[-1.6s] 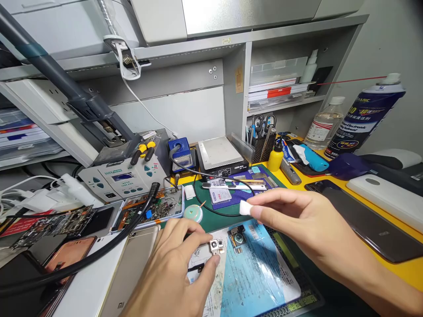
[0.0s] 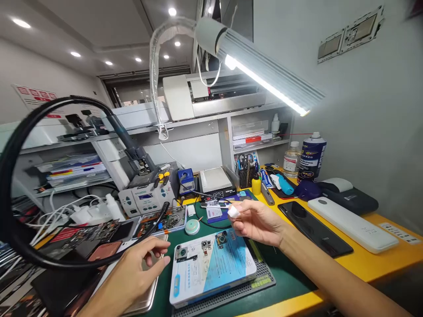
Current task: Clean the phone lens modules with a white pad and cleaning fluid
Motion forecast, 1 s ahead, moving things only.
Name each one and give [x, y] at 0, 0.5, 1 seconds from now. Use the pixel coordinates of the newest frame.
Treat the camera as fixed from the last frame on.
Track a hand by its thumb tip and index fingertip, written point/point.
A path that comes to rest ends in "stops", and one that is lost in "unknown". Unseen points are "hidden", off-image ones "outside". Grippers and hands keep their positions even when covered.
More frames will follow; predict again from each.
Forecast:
small white cleaning pad: [233, 212] [226, 211] [222, 213]
right hand: [232, 201]/[226, 206] [226, 206]/[227, 212] [223, 209]/[223, 214]

